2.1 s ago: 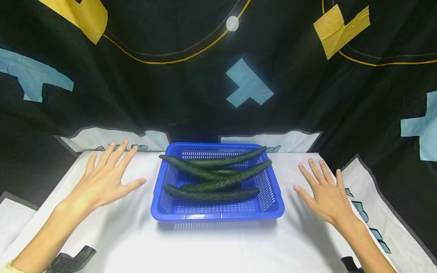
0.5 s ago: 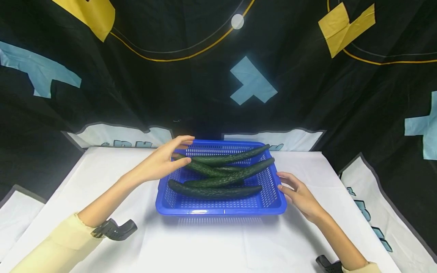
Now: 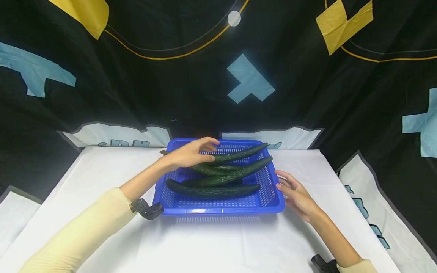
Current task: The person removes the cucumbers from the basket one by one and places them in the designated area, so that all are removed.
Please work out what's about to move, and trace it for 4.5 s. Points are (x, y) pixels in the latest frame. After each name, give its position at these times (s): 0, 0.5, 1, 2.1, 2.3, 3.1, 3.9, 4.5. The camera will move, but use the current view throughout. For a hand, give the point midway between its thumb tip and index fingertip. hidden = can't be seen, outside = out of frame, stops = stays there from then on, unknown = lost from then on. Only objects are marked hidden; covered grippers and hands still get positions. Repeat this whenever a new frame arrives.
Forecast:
dark green cucumber: (228, 157) (228, 157) (230, 156) (233, 142) (234, 133) (197, 121) (134, 158) (127, 182)
left hand: (212, 152) (224, 153) (227, 154) (230, 142) (232, 132) (193, 121) (135, 150) (130, 171)

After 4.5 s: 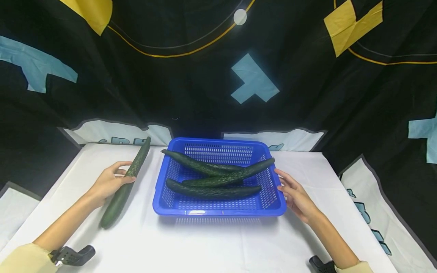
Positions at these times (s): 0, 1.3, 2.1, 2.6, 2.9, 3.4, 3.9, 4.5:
dark green cucumber: (199, 166) (199, 166) (199, 166) (199, 166) (199, 166) (200, 167) (199, 159) (177, 145)
left hand: (130, 170) (134, 156) (203, 153) (212, 166) (210, 168) (210, 170) (209, 160) (183, 143)

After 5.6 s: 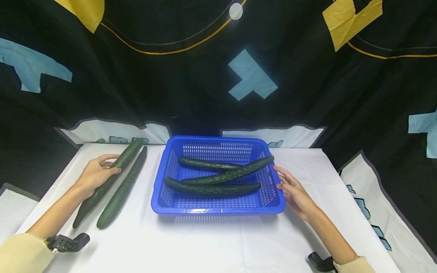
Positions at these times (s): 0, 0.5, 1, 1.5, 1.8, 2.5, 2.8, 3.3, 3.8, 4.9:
left hand: (117, 162) (116, 167) (117, 168) (116, 164) (121, 153) (186, 137) (210, 141) (230, 160) (233, 167) (231, 167)

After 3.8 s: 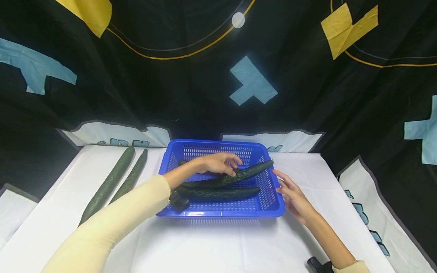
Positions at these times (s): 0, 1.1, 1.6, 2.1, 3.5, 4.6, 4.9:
dark green cucumber: (229, 178) (228, 175) (229, 158) (220, 123) (99, 168) (86, 191) (86, 191)
left hand: (233, 170) (230, 170) (229, 151) (213, 119) (105, 151) (96, 171) (95, 171)

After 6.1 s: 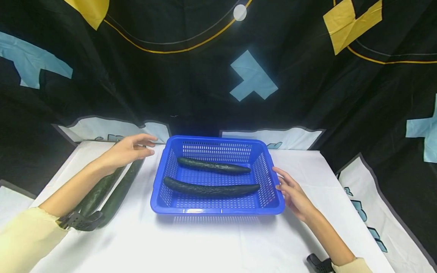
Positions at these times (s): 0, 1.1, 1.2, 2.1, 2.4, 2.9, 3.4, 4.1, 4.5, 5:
dark green cucumber: (211, 190) (211, 190) (211, 190) (211, 190) (211, 190) (212, 191) (212, 189) (215, 186) (223, 176) (210, 142)
left hand: (152, 146) (226, 167) (229, 168) (230, 178) (230, 182) (231, 188) (231, 186) (235, 181) (242, 166) (222, 120)

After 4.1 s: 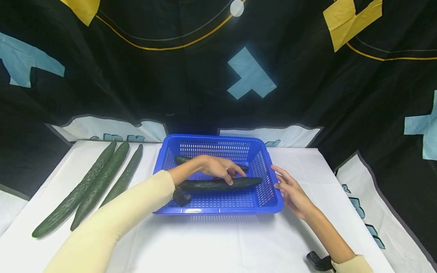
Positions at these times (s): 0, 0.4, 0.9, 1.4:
dark green cucumber: (213, 186) (221, 176) (207, 141) (163, 129)
left hand: (233, 181) (240, 165) (220, 118) (173, 102)

